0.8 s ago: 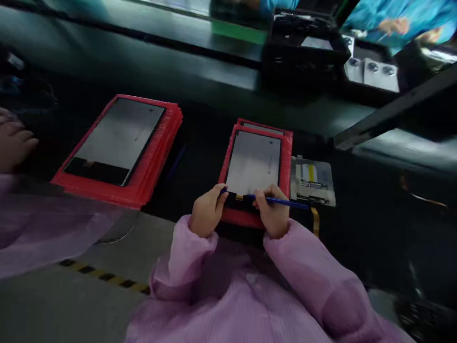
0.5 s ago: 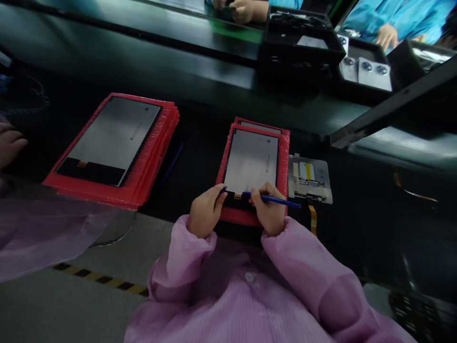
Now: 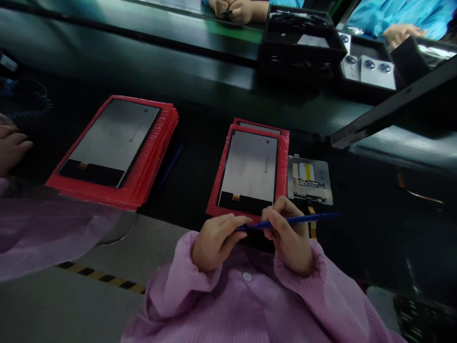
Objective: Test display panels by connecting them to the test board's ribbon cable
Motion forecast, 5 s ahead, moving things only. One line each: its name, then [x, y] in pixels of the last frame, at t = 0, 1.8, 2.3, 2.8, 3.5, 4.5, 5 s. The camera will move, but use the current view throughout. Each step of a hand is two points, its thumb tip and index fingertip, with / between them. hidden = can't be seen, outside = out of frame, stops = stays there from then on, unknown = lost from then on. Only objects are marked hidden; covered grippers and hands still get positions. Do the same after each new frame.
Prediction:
blue pen: [289, 220] [351, 182] [351, 182] [351, 182] [351, 182] hidden hidden
orange ribbon cable: [313, 227] [313, 227] [339, 276] [359, 280] [310, 206] hidden hidden
left hand: [244, 231]/[250, 221] [325, 293]/[315, 275] [349, 267]/[353, 279] [316, 228]/[332, 229] [300, 233]/[304, 240] [222, 190]/[222, 174] [211, 328]/[235, 246]
right hand: [268, 207]/[275, 221] [365, 266]/[358, 270] [366, 312]/[361, 342] [391, 296]/[346, 257] [322, 208]/[322, 210] unknown

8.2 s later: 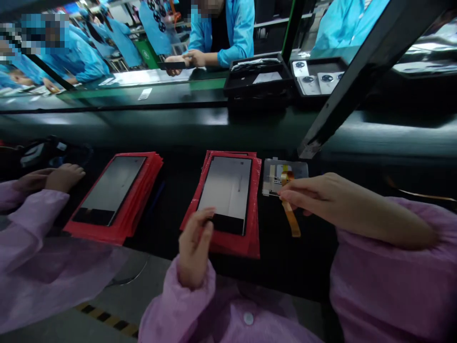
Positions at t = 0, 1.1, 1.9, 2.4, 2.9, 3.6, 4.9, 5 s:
orange ribbon cable: [288, 208] hidden [243, 188] [239, 195] [242, 201] [243, 209] [249, 218] [246, 216]
left hand: [210, 222]/[213, 211] [192, 232]/[196, 219] [198, 226]/[201, 212] [202, 228]/[202, 212] [210, 224]/[214, 211] [222, 228]/[222, 229] [221, 226]/[218, 205] [221, 226]/[219, 205]

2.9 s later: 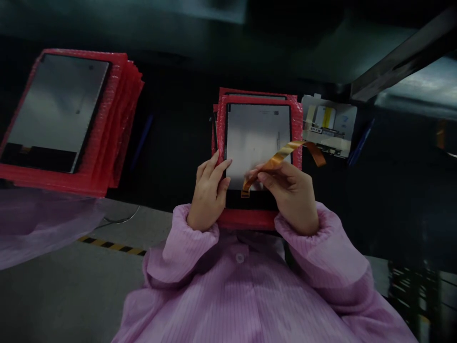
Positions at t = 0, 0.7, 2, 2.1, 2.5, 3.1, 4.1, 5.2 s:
orange ribbon cable: [287, 150] [282, 162] [291, 174] [287, 170] [288, 173] [283, 154] [282, 164] [282, 166]
left hand: [228, 178]/[231, 163] [243, 183]/[243, 184] [242, 180]/[238, 155] [243, 181]/[238, 155] [241, 184]/[239, 161] [246, 207]/[254, 199] [248, 207]/[248, 194] [248, 206]/[248, 194]
right hand: [259, 173]/[256, 170] [249, 186]/[245, 173] [260, 190]/[246, 188] [260, 191]/[245, 189] [258, 192]/[242, 190] [260, 186]/[258, 181] [260, 192]/[252, 186] [259, 192]/[253, 192]

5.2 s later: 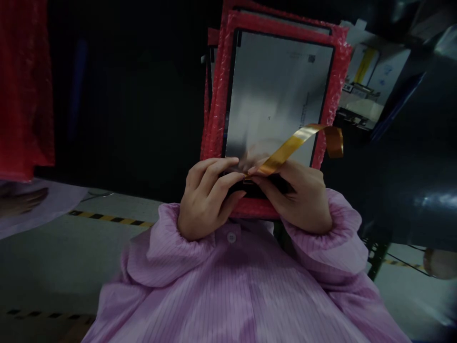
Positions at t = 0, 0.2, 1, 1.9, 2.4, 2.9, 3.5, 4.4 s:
orange ribbon cable: [298, 138] [296, 136] [303, 141] [300, 139] [310, 159] [315, 162] [309, 155] [297, 132]
left hand: [242, 190]/[244, 176] [242, 191]/[244, 176] [242, 191]/[243, 178] [243, 191]/[244, 178] [240, 191]/[244, 182] [238, 191]/[250, 186] [237, 194]/[250, 183] [230, 187]/[226, 153]
right hand: [259, 174]/[251, 175] [257, 174]/[255, 175] [260, 174]/[251, 173] [258, 175]/[251, 176] [264, 176]/[251, 180] [263, 178]/[250, 183] [260, 176]/[251, 179] [385, 118]/[378, 94]

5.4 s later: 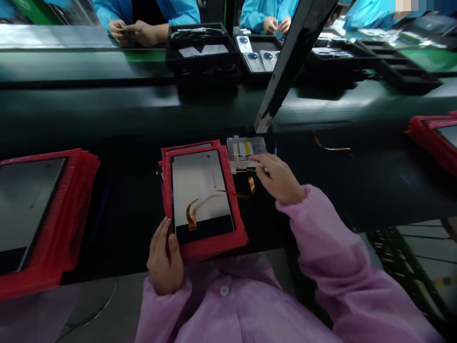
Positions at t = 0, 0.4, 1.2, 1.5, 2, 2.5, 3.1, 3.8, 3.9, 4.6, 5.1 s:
orange ribbon cable: [216, 193] [216, 193] [216, 193] [212, 191] [288, 188] [280, 197] [276, 216] [280, 202] [281, 195] [273, 203] hidden
tablet display panel: [202, 194] [202, 194] [202, 194] [201, 191] [251, 175] [227, 179] [229, 177] [223, 176] [224, 176] [228, 176] [224, 168]
red bubble-wrap sleeve: [204, 201] [204, 201] [204, 201] [204, 201] [204, 201] [204, 201] [204, 201] [197, 224] stops
left hand: [174, 236]/[169, 218] [176, 236]/[172, 218] [173, 224]/[174, 212] [161, 222]/[171, 210] [204, 221]/[201, 201] [200, 233]/[195, 211] [161, 138]/[192, 142] [147, 140]/[174, 150] unknown
right hand: [258, 168]/[246, 162] [239, 160]/[230, 155] [218, 255]/[202, 236] [212, 243]/[207, 214] [254, 217]/[248, 212] [239, 220]/[234, 214] [235, 220]/[243, 200] [249, 207]/[249, 192] [246, 205]/[248, 191] [249, 223]/[267, 206] [177, 206]/[157, 205]

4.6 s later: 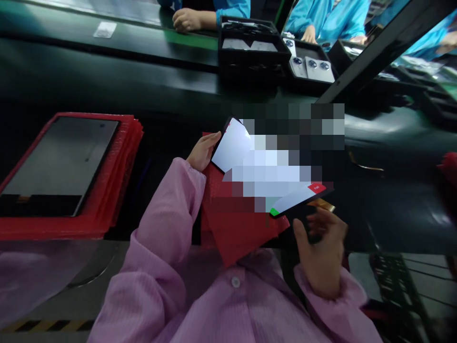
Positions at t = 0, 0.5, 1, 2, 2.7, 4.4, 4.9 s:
tablet display panel: [262, 171] [260, 163] [259, 165] [280, 161] [254, 152] hidden hidden
left hand: [222, 131]/[228, 137] [222, 131]/[230, 136] [224, 131]/[230, 139] [197, 112]/[220, 119] [215, 134]/[248, 133] unknown
right hand: [293, 219]/[312, 207] [234, 187]/[217, 182] [254, 188]/[250, 185] [296, 136]/[298, 143] [301, 127]/[298, 137] [359, 220]/[370, 241] [361, 227]/[364, 244]

